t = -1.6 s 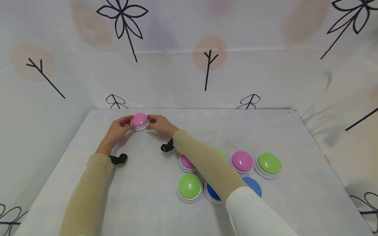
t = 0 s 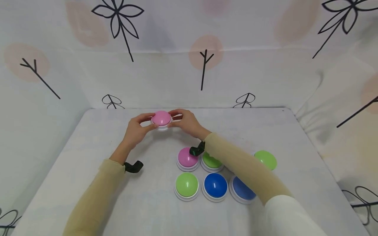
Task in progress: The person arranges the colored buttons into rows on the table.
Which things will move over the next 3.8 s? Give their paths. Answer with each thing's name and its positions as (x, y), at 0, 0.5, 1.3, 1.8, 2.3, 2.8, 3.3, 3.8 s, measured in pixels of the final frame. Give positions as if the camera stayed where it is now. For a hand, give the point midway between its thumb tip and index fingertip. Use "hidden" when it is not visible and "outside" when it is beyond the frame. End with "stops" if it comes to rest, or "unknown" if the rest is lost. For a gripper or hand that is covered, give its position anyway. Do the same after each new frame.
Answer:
pink button with white base: (162, 120) (177, 124) (203, 135) (223, 146) (241, 158) (266, 174) (274, 183) (275, 188)
left hand: (161, 119) (176, 124) (204, 135) (223, 145) (242, 158) (264, 172) (269, 180) (271, 187)
right hand: (173, 119) (188, 123) (216, 134) (236, 146) (253, 158) (279, 172) (287, 181) (287, 184)

